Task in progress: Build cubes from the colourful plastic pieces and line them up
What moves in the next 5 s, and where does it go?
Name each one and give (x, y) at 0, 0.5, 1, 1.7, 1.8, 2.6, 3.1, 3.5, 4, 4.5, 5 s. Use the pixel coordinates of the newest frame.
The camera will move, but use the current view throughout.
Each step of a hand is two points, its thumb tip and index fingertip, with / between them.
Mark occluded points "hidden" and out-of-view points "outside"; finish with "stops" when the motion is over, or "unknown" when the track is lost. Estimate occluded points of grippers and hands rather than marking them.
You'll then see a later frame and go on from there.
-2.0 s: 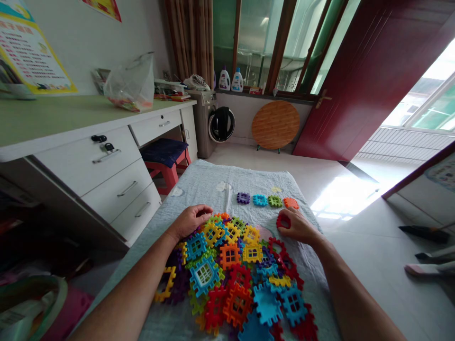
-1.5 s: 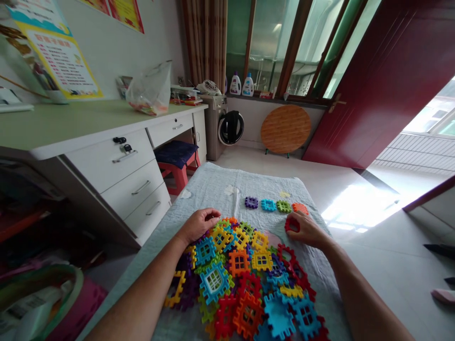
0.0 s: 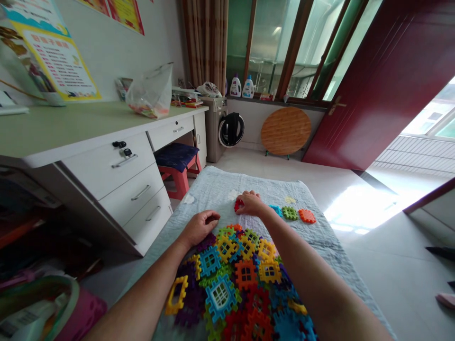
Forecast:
right hand: (237, 214)/(237, 204) (242, 208)/(243, 198) (239, 214)/(241, 205) (244, 204)/(246, 192) (254, 200)/(255, 189) (292, 252)/(291, 251) (310, 279)/(309, 270) (314, 277)/(311, 274) (298, 263)/(294, 256) (301, 273)/(288, 255) (298, 271)/(289, 255)

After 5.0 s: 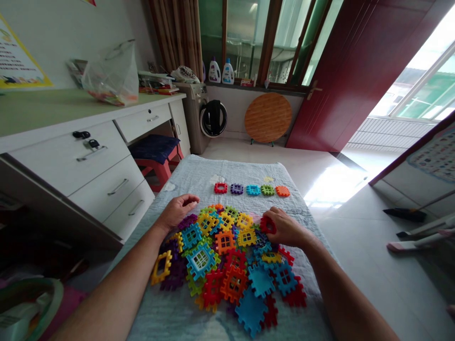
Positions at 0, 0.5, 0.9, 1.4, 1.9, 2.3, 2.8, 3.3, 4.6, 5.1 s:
red square plastic frame piece: (268, 225) (271, 213) (272, 214) (271, 212) (271, 214) (255, 194) (219, 183) stops
right hand: (270, 234)/(263, 223) (268, 221)/(268, 203) (268, 220)/(271, 208) (265, 217)/(268, 207) (268, 219)/(270, 211) (254, 201)/(253, 193) (217, 191)/(219, 183) (219, 193)/(221, 184) (265, 216)/(262, 211) (264, 216)/(263, 211)

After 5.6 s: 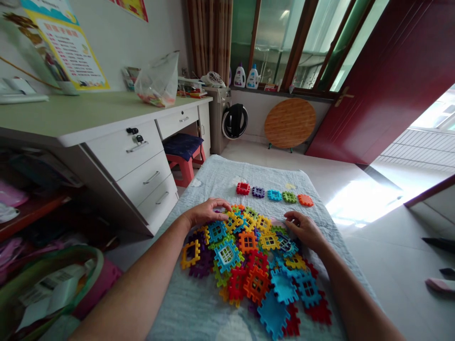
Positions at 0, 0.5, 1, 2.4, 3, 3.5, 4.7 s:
blue plastic piece with white window: (227, 255) (227, 255) (243, 251) (264, 242) (258, 257) stops
green square plastic frame piece: hidden hidden hidden hidden (257, 233) (262, 236) (262, 241)
left hand: (227, 219)/(231, 212) (229, 212)/(231, 209) (229, 211)/(231, 209) (229, 211)/(230, 209) (228, 211)/(230, 209) (229, 210)/(230, 208) (216, 190)/(223, 196)
right hand: (287, 223)/(284, 218) (239, 271)/(225, 250) (242, 270)/(239, 251) (261, 245)/(259, 238) (258, 242)/(257, 226) (260, 245)/(256, 227) (263, 251)/(253, 230)

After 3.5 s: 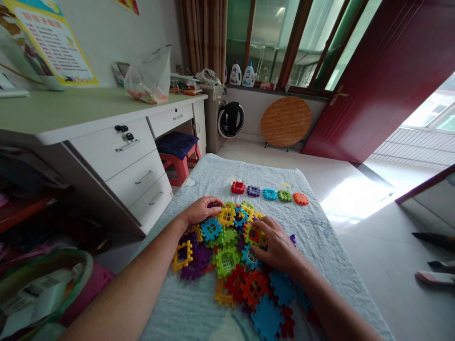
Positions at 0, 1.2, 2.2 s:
green square plastic frame piece: (256, 236) (256, 241) (252, 245)
left hand: (223, 210)/(225, 208) (209, 189)/(217, 196) (220, 205)/(220, 205)
right hand: (254, 245)/(251, 227) (257, 251)/(247, 229) (246, 224)/(241, 218)

